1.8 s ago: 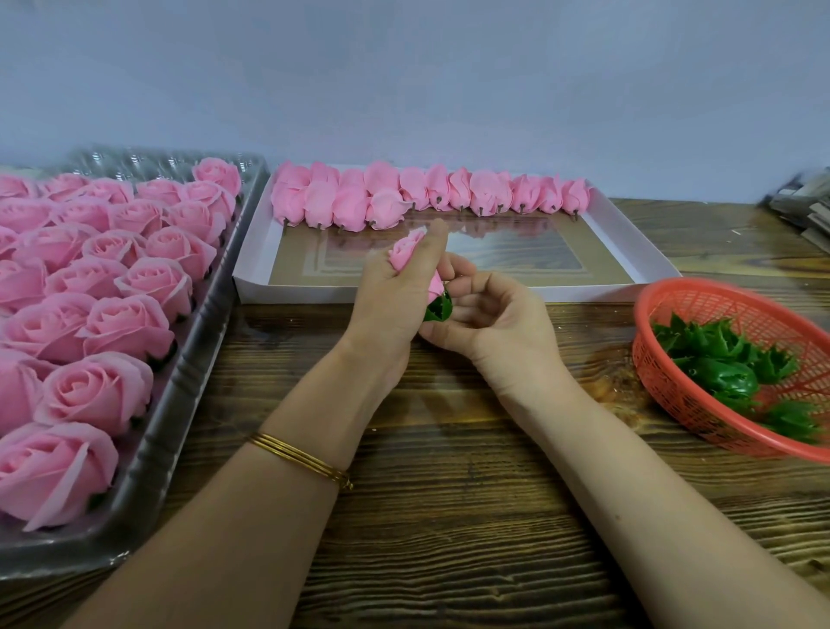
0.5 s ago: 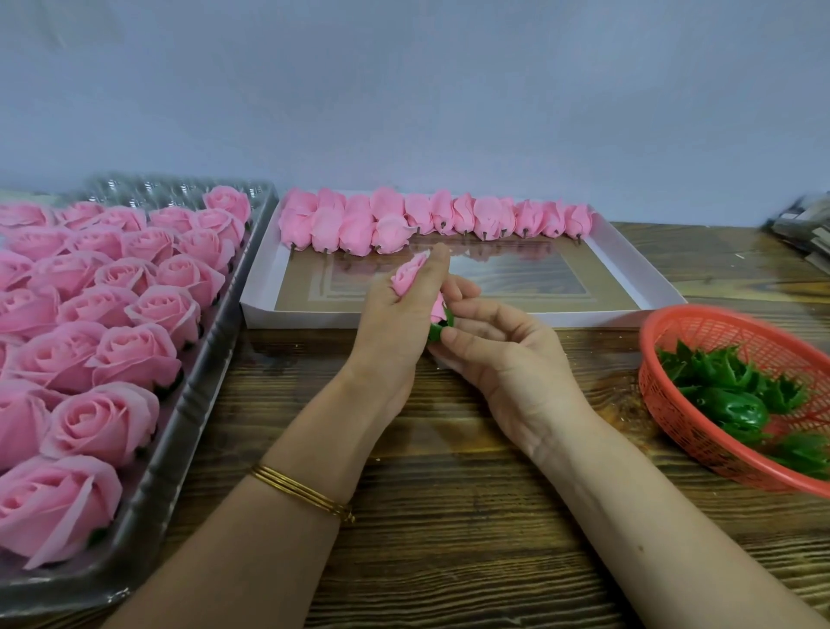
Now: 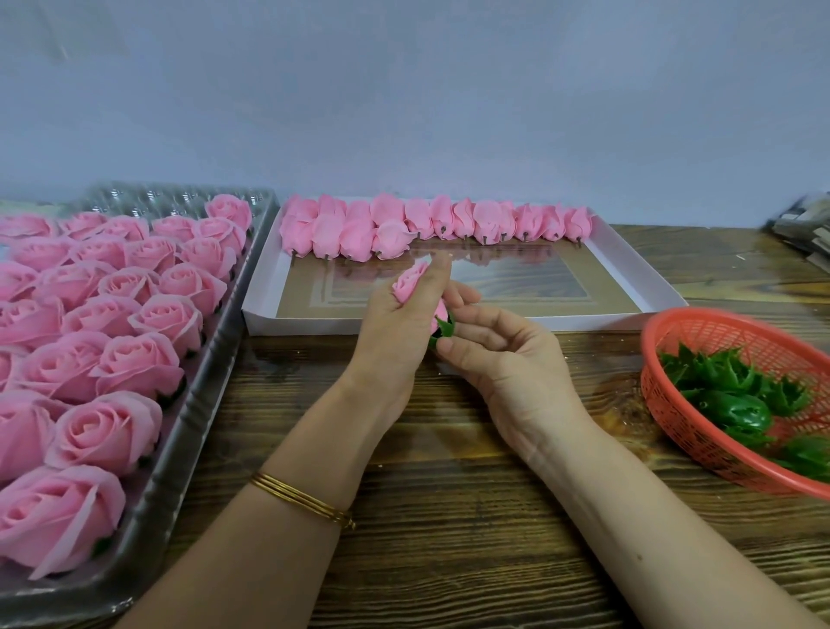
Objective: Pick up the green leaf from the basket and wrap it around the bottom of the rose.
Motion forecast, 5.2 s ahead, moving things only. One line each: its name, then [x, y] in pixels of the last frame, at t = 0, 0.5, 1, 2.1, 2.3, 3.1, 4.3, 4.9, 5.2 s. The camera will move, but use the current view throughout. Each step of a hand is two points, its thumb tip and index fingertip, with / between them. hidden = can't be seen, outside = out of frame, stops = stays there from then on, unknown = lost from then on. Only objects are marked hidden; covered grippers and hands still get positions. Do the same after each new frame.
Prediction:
right hand: [436, 350]/[446, 312] [435, 348]/[430, 322] [434, 350]/[429, 331] [436, 347]/[433, 331] [436, 350]/[433, 332] [432, 351]/[431, 326] [433, 347]/[426, 329] [432, 350]/[431, 328] [430, 357]/[430, 320]

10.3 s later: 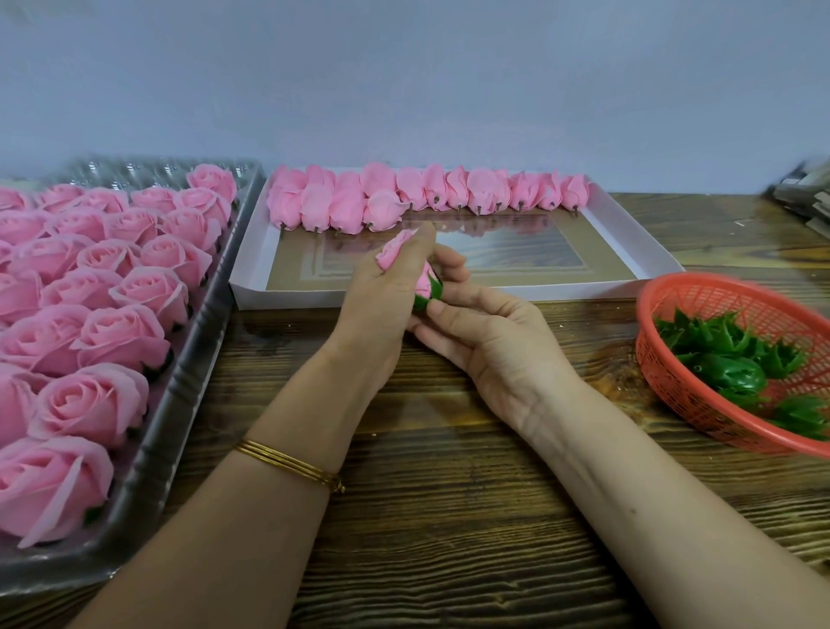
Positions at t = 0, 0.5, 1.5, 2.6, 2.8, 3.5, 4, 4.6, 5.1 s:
pink rose with green base: [409, 265] [412, 266] [421, 273] [449, 255] [432, 257] [428, 270] [447, 286] [458, 302] [461, 300]
left hand: [434, 227]/[461, 264] [434, 227]/[471, 257] [449, 235]/[479, 254] [510, 279]/[494, 272] [499, 277]/[494, 280] [489, 272]/[497, 295] [494, 281]/[478, 315] [487, 313]/[490, 315] [479, 315]/[478, 323]
right hand: [423, 312]/[420, 292] [428, 304]/[423, 288] [441, 302]/[427, 279] [458, 281]/[445, 261] [443, 297]/[442, 259] [438, 322]/[438, 277] [477, 268]/[483, 255] [442, 299]/[449, 283] [428, 313]/[429, 283]

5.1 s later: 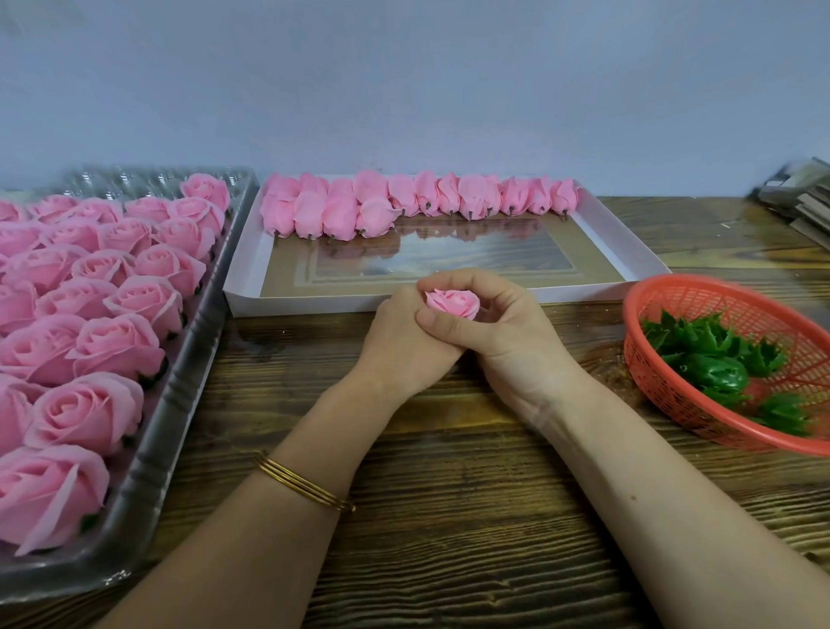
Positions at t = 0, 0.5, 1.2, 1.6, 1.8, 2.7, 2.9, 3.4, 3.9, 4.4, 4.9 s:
pink rose with green base: [451, 305] [445, 296] [438, 292] [441, 297] [443, 298] [458, 302] [454, 304] [455, 308] [462, 322] [458, 311] [450, 303]
left hand: [470, 319]/[469, 327] [476, 310]/[470, 320] [480, 300]/[466, 309] [479, 311]/[469, 316] [483, 313]/[470, 319] [480, 309]/[499, 329] [474, 317]/[483, 332] [489, 328]/[476, 328] [490, 343]/[483, 343] [493, 343]/[480, 333] [490, 332]/[482, 326]
right hand: [418, 319]/[420, 289] [421, 320]/[411, 283] [457, 271]/[436, 274] [451, 281]/[426, 280] [448, 289]/[427, 294] [418, 303]/[435, 290] [415, 314]/[433, 289] [463, 288]/[461, 268] [461, 315]/[449, 308] [459, 299]/[448, 294] [468, 294]/[463, 278]

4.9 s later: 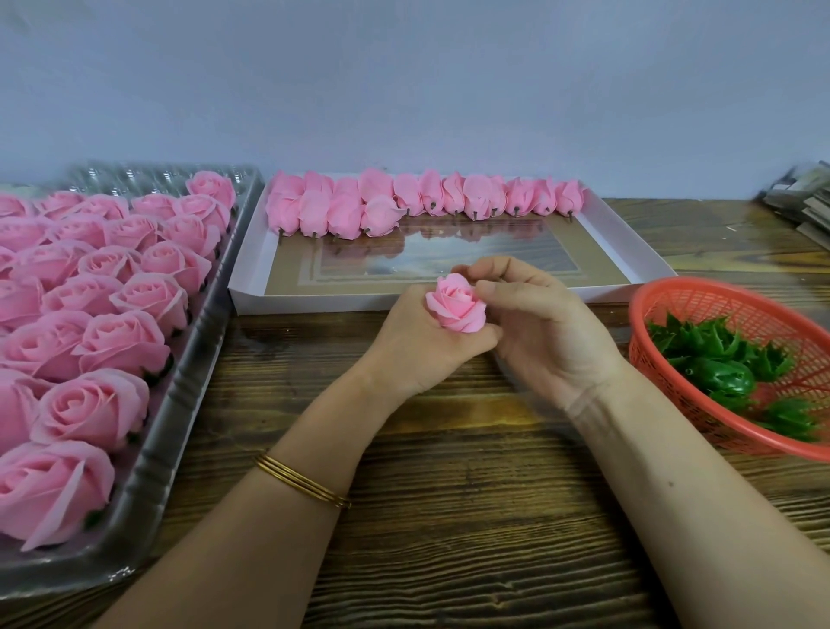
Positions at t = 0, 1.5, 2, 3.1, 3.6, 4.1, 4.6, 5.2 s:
pink rose with green base: [455, 303] [450, 302] [444, 294] [467, 320] [467, 324] [462, 307] [462, 313] [419, 274]
left hand: [495, 332]/[487, 327] [483, 324]/[480, 319] [481, 321]/[478, 322] [503, 357]/[484, 349] [504, 358]/[511, 335] [504, 358]/[496, 341] [514, 353]/[493, 344] [484, 285]/[474, 304]
right hand: [474, 294]/[469, 278] [472, 272]/[445, 293] [464, 290]/[439, 295] [471, 302]/[462, 293] [446, 328]/[446, 315] [442, 328]/[429, 297] [449, 317]/[440, 293] [472, 323]/[462, 279]

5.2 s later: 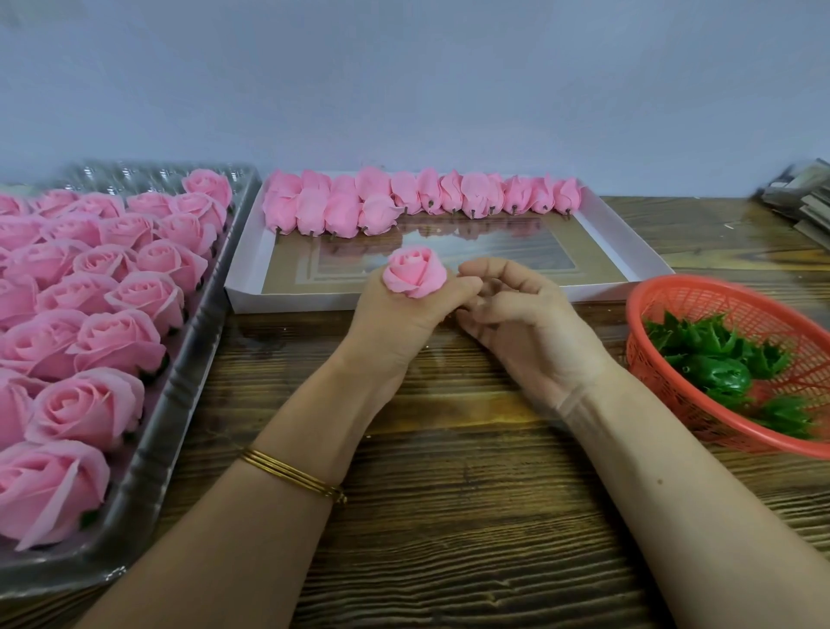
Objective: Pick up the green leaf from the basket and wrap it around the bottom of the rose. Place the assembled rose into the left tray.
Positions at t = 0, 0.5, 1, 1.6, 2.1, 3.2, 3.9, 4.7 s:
pink rose with green base: [415, 272] [412, 263] [419, 270] [423, 266] [444, 261] [431, 273] [360, 196] [145, 147]
left hand: [481, 283]/[471, 303] [480, 267]/[463, 291] [485, 275]/[469, 302] [484, 275]/[486, 259] [473, 244]/[438, 213] [448, 277]/[447, 268] [373, 202]/[377, 204] [150, 143]/[154, 147]
right hand: [468, 321]/[459, 277] [436, 312]/[413, 275] [439, 310]/[410, 275] [441, 305]/[413, 281] [459, 293]/[439, 284] [422, 315]/[417, 291] [443, 325]/[428, 288] [439, 327]/[420, 293]

